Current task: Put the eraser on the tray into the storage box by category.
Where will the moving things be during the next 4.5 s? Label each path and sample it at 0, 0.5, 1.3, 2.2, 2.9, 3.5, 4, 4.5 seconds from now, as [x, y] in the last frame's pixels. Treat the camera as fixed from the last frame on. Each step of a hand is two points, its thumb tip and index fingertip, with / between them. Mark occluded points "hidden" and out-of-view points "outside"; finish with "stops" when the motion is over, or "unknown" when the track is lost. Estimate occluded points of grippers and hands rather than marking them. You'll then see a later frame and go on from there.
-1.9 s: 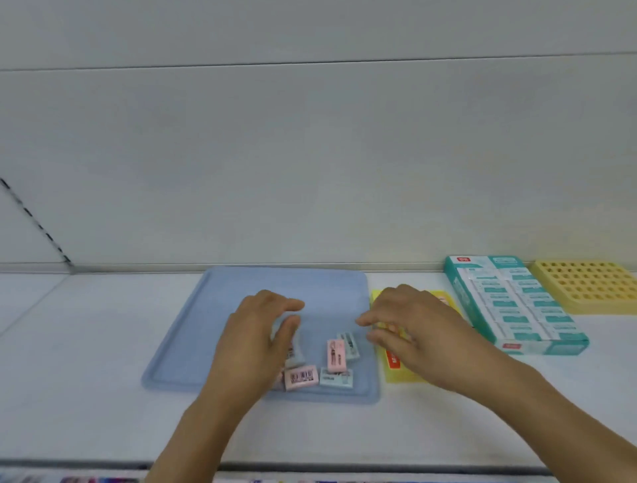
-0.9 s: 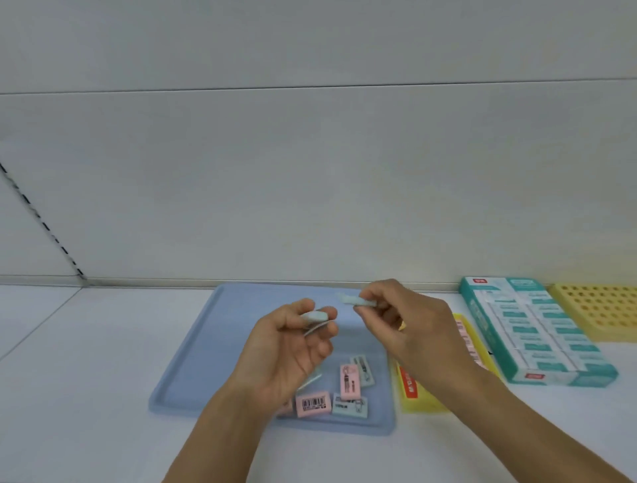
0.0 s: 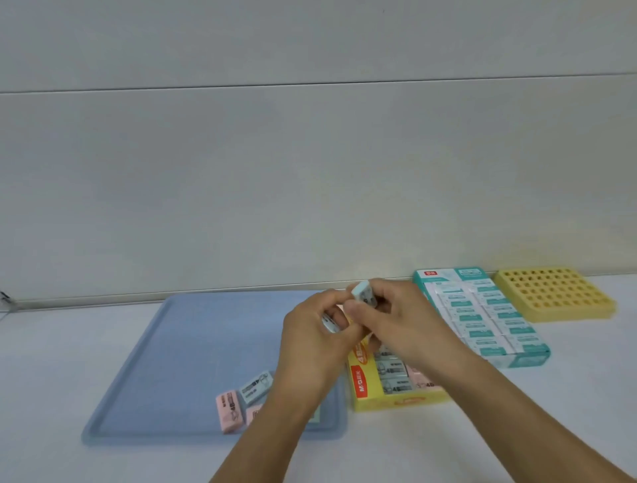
light blue eraser: [363, 293] [376, 319] hidden [377, 319] stops
light blue eraser: [329, 323] [328, 324] [364, 313] [382, 335] stops
light blue eraser: [256, 386] [256, 386] [256, 386] [256, 386] [251, 377] [248, 360] [343, 354] [339, 356]
light blue eraser: [317, 375] [317, 375] hidden hidden [308, 361] [307, 341] [409, 347] [385, 348]
left hand: [367, 317]/[368, 304] [321, 322]/[327, 308] [360, 271]/[382, 257] [364, 350]/[346, 298] [268, 373]/[261, 363] [289, 338]/[287, 369] [361, 353]/[363, 339] [312, 317]/[340, 325]
right hand: [347, 300]/[346, 308] [378, 316]/[369, 309] [359, 291]/[355, 282] [384, 335]/[377, 326] [298, 365]/[310, 347] [315, 338]/[306, 319] [416, 341]/[417, 342] [385, 346]/[384, 349]

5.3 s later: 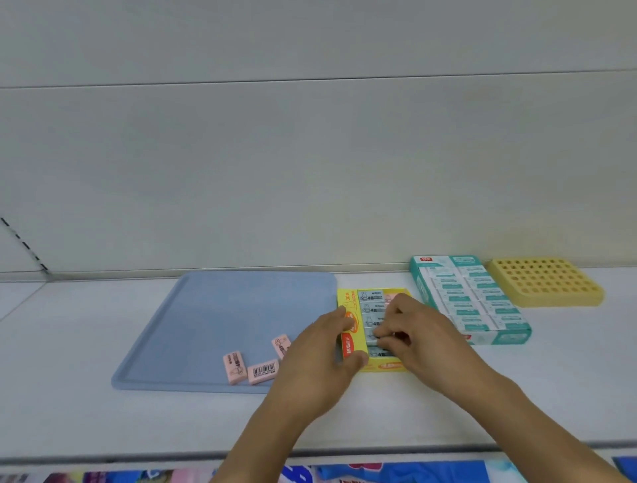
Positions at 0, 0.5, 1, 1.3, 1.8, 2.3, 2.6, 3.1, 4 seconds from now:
light blue eraser: hidden [296, 371] [333, 303] [396, 319] [384, 348] stops
pink eraser: [282, 346] [282, 346] [282, 346] [282, 346] [282, 346] [282, 346] [282, 346] [282, 346] [410, 289]
pink eraser: [263, 371] [263, 371] [263, 371] [263, 371] [263, 371] [263, 371] [263, 371] [263, 371] [287, 312]
left hand: [368, 347]/[356, 306] [274, 358]/[273, 345] [326, 308]/[331, 307] [374, 332]/[370, 316] [386, 368]/[382, 304] [384, 363]/[379, 311] [375, 374]/[379, 348] [363, 356]/[372, 333] [287, 315]/[281, 316]
right hand: [372, 334]/[369, 332] [294, 363]/[292, 354] [327, 297]/[331, 276] [396, 308]/[391, 308] [383, 339]/[374, 340] [415, 351]/[391, 309] [411, 392]/[394, 362] [357, 310]/[357, 284] [400, 291]/[410, 292]

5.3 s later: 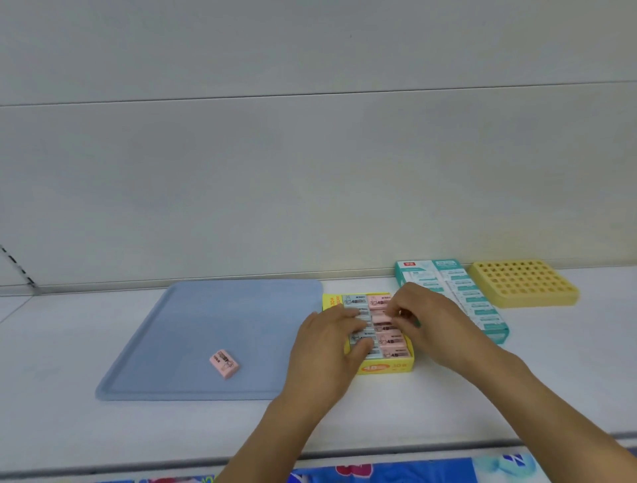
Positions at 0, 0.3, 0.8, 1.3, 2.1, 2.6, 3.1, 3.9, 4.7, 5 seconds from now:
pink eraser: [224, 364] [224, 364] [224, 364] [224, 364] [224, 364] [224, 364] [221, 371] [385, 310] hidden hidden
yellow eraser storage box: [369, 333] [369, 333] [369, 333] [369, 333] [369, 333] [369, 333] [369, 333] [369, 333] [357, 318] [358, 314]
left hand: [373, 335]/[369, 312] [370, 334]/[367, 316] [251, 345]/[259, 328] [363, 341]/[368, 313] [370, 344]/[369, 313] [364, 343]/[365, 313] [221, 373]/[229, 359] [384, 340]/[358, 298] [324, 318]/[337, 289] [388, 362]/[331, 284]
right hand: [391, 317]/[390, 318] [384, 312]/[380, 312] [377, 308]/[374, 311] [377, 310]/[387, 300] [384, 335]/[380, 316] [378, 312]/[378, 313] [240, 351]/[237, 340] [381, 310]/[386, 307] [392, 335]/[385, 325] [375, 330]/[379, 291]

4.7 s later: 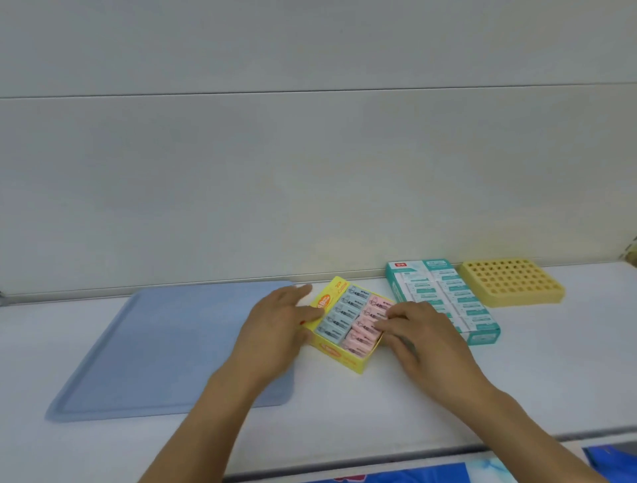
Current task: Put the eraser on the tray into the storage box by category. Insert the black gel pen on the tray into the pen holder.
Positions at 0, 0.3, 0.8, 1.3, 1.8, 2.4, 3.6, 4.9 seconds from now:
yellow eraser storage box: [349, 323] [351, 319] [350, 329] [353, 296] [453, 280] [437, 287] [439, 281] [439, 281]
teal and white eraser box: [442, 301] [442, 301] [433, 300] [397, 312] [388, 302] [391, 301] [384, 318] [383, 304]
yellow pen holder with holes: [511, 281] [511, 281] [511, 281] [511, 281] [511, 281] [511, 281] [369, 262] [301, 296]
left hand: [316, 323]/[328, 293] [383, 367]/[322, 287] [352, 366]/[343, 281] [351, 341]/[344, 239] [415, 345]/[362, 267] [412, 349]/[354, 270] [257, 325]/[254, 294] [281, 316]/[264, 284]
right hand: [386, 339]/[378, 328] [369, 335]/[371, 293] [416, 312]/[459, 290] [407, 265]/[388, 271] [497, 260]/[477, 253] [462, 255]/[456, 241] [364, 297]/[376, 227] [371, 294]/[399, 265]

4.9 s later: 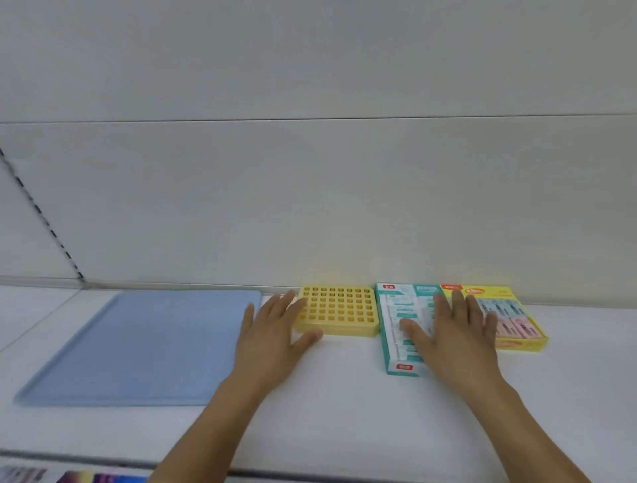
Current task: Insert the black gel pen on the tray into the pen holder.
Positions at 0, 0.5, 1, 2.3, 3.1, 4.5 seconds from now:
left hand: [316, 326]/[302, 294] [132, 428]/[134, 398] outside outside outside outside
right hand: [406, 315]/[439, 290] [179, 456]/[179, 430] outside outside outside outside

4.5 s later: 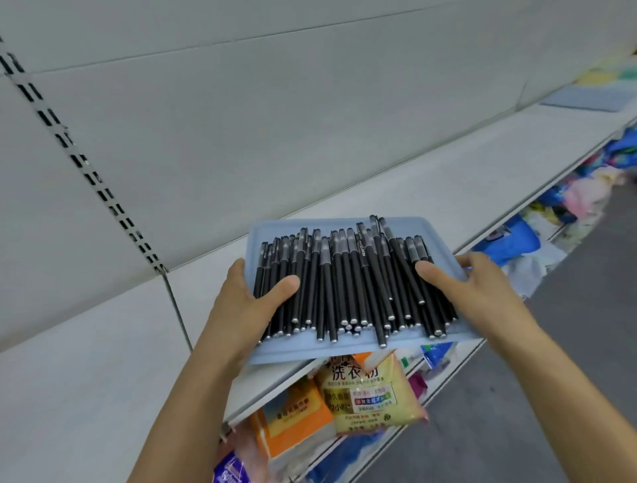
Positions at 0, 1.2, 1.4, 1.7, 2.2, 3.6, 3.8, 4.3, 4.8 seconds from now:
blue tray of black gel pens: [348, 287] outside outside outside outside [599, 86] [598, 88] [596, 91] [610, 80]
left hand: [298, 276]/[265, 259] outside/[615, 215] outside/[634, 181] outside outside [575, 92]/[549, 104] [569, 97]/[549, 107] [565, 96]/[546, 105] [595, 85]/[590, 83]
right hand: [418, 264]/[444, 266] outside outside outside outside [604, 72]/[605, 82] [602, 79]/[611, 83] [601, 81]/[599, 87] [587, 82]/[599, 79]

